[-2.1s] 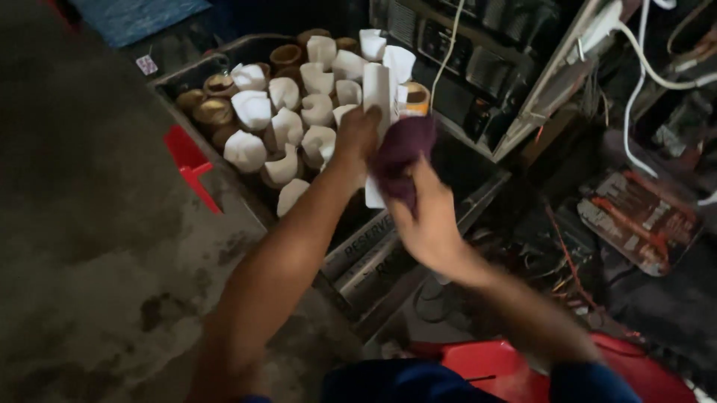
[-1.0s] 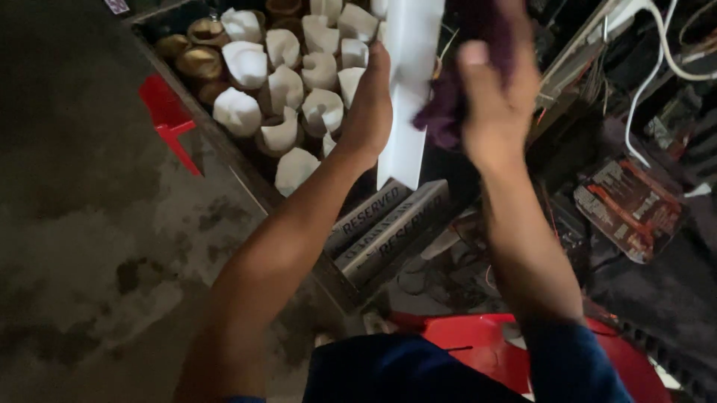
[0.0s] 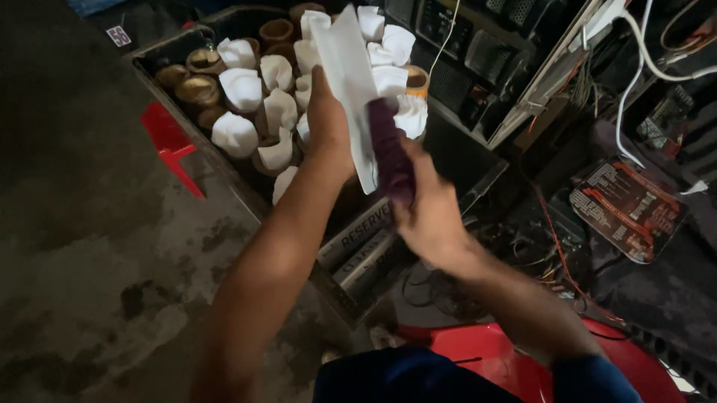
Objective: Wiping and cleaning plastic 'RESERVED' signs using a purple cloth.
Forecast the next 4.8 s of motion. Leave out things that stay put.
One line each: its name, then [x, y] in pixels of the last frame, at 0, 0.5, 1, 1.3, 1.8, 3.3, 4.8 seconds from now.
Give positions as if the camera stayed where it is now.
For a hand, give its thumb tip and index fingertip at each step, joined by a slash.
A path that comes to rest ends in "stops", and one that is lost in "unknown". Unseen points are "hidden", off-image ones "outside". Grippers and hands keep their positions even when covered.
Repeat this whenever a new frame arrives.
purple cloth: [390, 151] [383, 118] [385, 187] [395, 167] [421, 115] [384, 102] [374, 74]
white plastic RESERVED sign: [352, 98] [375, 118] [417, 139] [402, 121] [371, 111] [367, 112] [379, 126]
left hand: [317, 67]/[360, 65] [347, 63]/[377, 66] [378, 73]/[388, 96] [392, 75]/[406, 95] [333, 65]/[367, 70] [377, 89]/[370, 60] [366, 90]/[386, 97]
right hand: [401, 194]/[403, 144] [394, 165]/[396, 138] [405, 128]/[400, 104] [384, 143]/[395, 93] [428, 134]/[427, 101] [392, 133]/[391, 122] [356, 119]/[364, 64]

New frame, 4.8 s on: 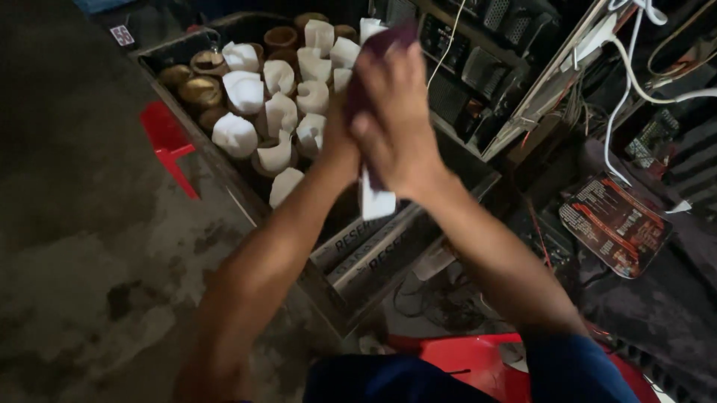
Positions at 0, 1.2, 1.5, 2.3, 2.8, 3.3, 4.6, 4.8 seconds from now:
purple cloth: [375, 73] [390, 163] [374, 154] [384, 111] [359, 88] [395, 136] [489, 91] [472, 102]
white plastic RESERVED sign: [379, 125] [387, 125] [352, 105] [363, 97] [354, 117] [383, 120] [399, 212] [387, 225]
left hand: [367, 89]/[386, 98] [363, 86]/[380, 92] [332, 75]/[353, 86] [333, 62]/[366, 60] [321, 63]/[356, 55] [349, 78]/[388, 80] [406, 202]/[404, 189] [386, 218]/[385, 211]
right hand: [358, 117]/[366, 63] [366, 132]/[372, 123] [359, 142]/[370, 112] [366, 164]/[380, 106] [366, 140]/[358, 83] [399, 97]/[425, 40] [485, 68]/[491, 75] [466, 79]/[478, 82]

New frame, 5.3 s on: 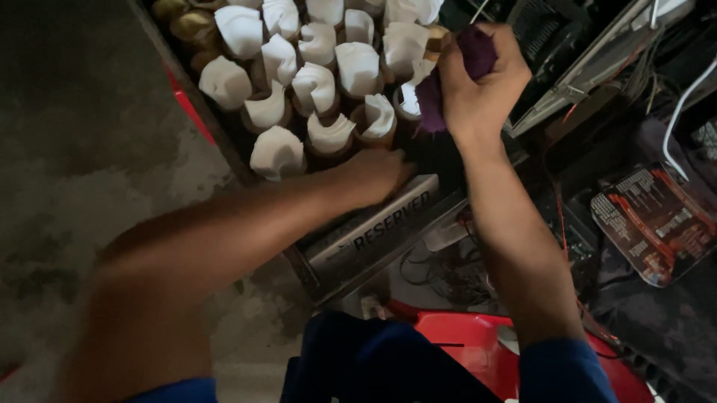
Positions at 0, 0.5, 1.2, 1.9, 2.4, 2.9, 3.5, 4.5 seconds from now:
purple cloth: [459, 67] [453, 71] [468, 57] [418, 64] [357, 91] [328, 139] [353, 147] [415, 30]
white plastic RESERVED sign: [353, 201] [350, 204] [326, 208] [270, 216] stops
white plastic RESERVED sign: [376, 224] [376, 224] [380, 206] [388, 136] [397, 114] [381, 75] [396, 93] [395, 129]
left hand: [395, 181]/[396, 177] [391, 173]/[392, 174] [386, 202]/[377, 194] [396, 68]/[422, 65] [397, 75]/[412, 83] [368, 56]/[391, 61] [385, 48]/[410, 57] [393, 75]/[403, 91]
right hand: [450, 38]/[467, 41] [445, 40]/[462, 37] [464, 27]/[478, 31] [394, 62]/[425, 31] [338, 143]/[347, 98] [321, 149]/[335, 124] [350, 141]/[367, 106] outside

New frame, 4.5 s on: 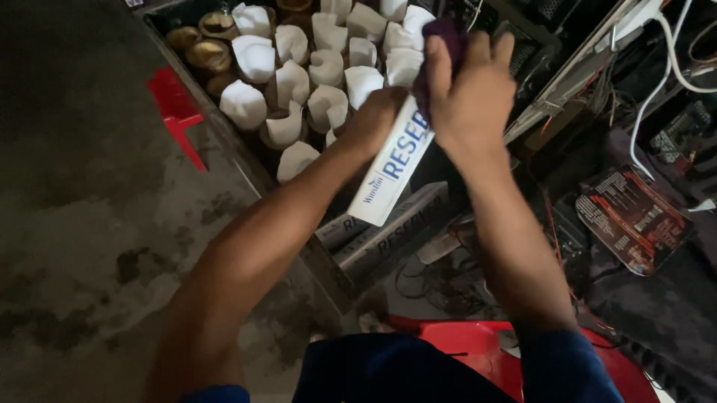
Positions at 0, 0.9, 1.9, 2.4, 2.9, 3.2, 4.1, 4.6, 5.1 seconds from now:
purple cloth: [440, 56] [483, 127] [561, 79] [470, 101] [472, 102] [401, 155] [397, 83] [386, 164] [423, 31]
white plastic RESERVED sign: [403, 146] [397, 157] [410, 150] [395, 170] [409, 129] [384, 108] [382, 101] [340, 71] [400, 123]
left hand: [409, 96]/[416, 110] [422, 113]/[429, 127] [421, 105]/[421, 117] [423, 111]/[435, 123] [415, 92]/[424, 111] [388, 66]/[404, 76] [370, 63]/[385, 62] [341, 44]/[359, 49] [384, 80]/[397, 99]
right hand: [437, 31]/[462, 30] [473, 70]/[468, 100] [570, 74]/[546, 68] [467, 102]/[488, 77] [514, 62]/[479, 53] [417, 110]/[412, 112] [405, 58]/[393, 72] [370, 181]/[390, 161] [407, 9]/[430, 14]

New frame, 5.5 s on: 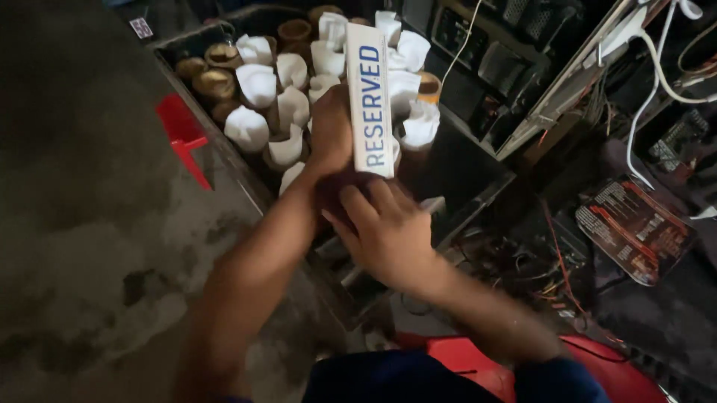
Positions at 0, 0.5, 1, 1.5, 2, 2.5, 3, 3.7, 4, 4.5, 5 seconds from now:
purple cloth: [345, 193] [434, 48] [424, 189] [506, 131] [508, 60] [377, 84] [375, 122] [465, 104] [466, 115] [471, 132] [474, 139]
white plastic RESERVED sign: [371, 118] [393, 142] [370, 105] [424, 111] [417, 159] [395, 114] [384, 107] [396, 161] [389, 173] stops
left hand: [371, 99]/[389, 107] [376, 94]/[391, 112] [328, 75]/[352, 76] [345, 65]/[368, 74] [419, 134]/[429, 134] [396, 113]/[413, 120] [382, 110]/[402, 117] [398, 123]/[414, 148] [402, 141]/[408, 151] [401, 138]/[406, 170] [399, 143]/[408, 166]
right hand: [340, 186]/[360, 179] [425, 35]/[431, 31] [420, 154]/[409, 142] [525, 86]/[507, 84] [496, 38]/[511, 40] [373, 131]/[385, 94] [363, 170]/[372, 124] [448, 107]/[459, 71] [453, 99]/[461, 87] [455, 118]/[464, 102] [455, 138]/[465, 107]

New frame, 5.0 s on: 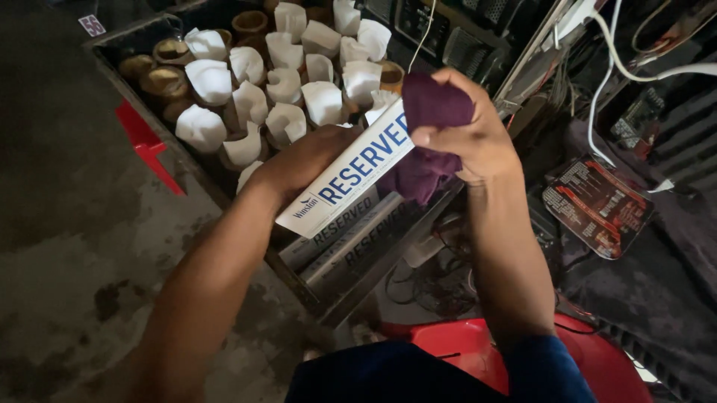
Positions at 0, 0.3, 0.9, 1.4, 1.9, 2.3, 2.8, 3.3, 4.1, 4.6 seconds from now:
purple cloth: [431, 129] [428, 117] [427, 115] [447, 105] [398, 106] [447, 98] [402, 111] [416, 61] [373, 6] [435, 35]
white plastic RESERVED sign: [353, 168] [358, 176] [358, 159] [363, 138] [353, 149] [369, 142] [364, 128] [361, 132] [346, 119] [351, 118]
left hand: [362, 136]/[374, 160] [376, 151]/[383, 159] [370, 129]/[383, 150] [362, 118]/[380, 137] [367, 118]/[382, 143] [368, 124]/[382, 139] [356, 111]/[372, 122] [354, 110]/[371, 117] [334, 94]/[359, 111] [345, 99]/[365, 118]
right hand: [413, 128]/[420, 96] [397, 109]/[410, 95] [414, 101]/[420, 87] [437, 102]/[439, 80] [386, 102]/[386, 82] [440, 67]/[428, 61] [376, 99]/[374, 89] [378, 62]/[383, 63] [352, 56]/[374, 16] [408, 63]/[424, 48]

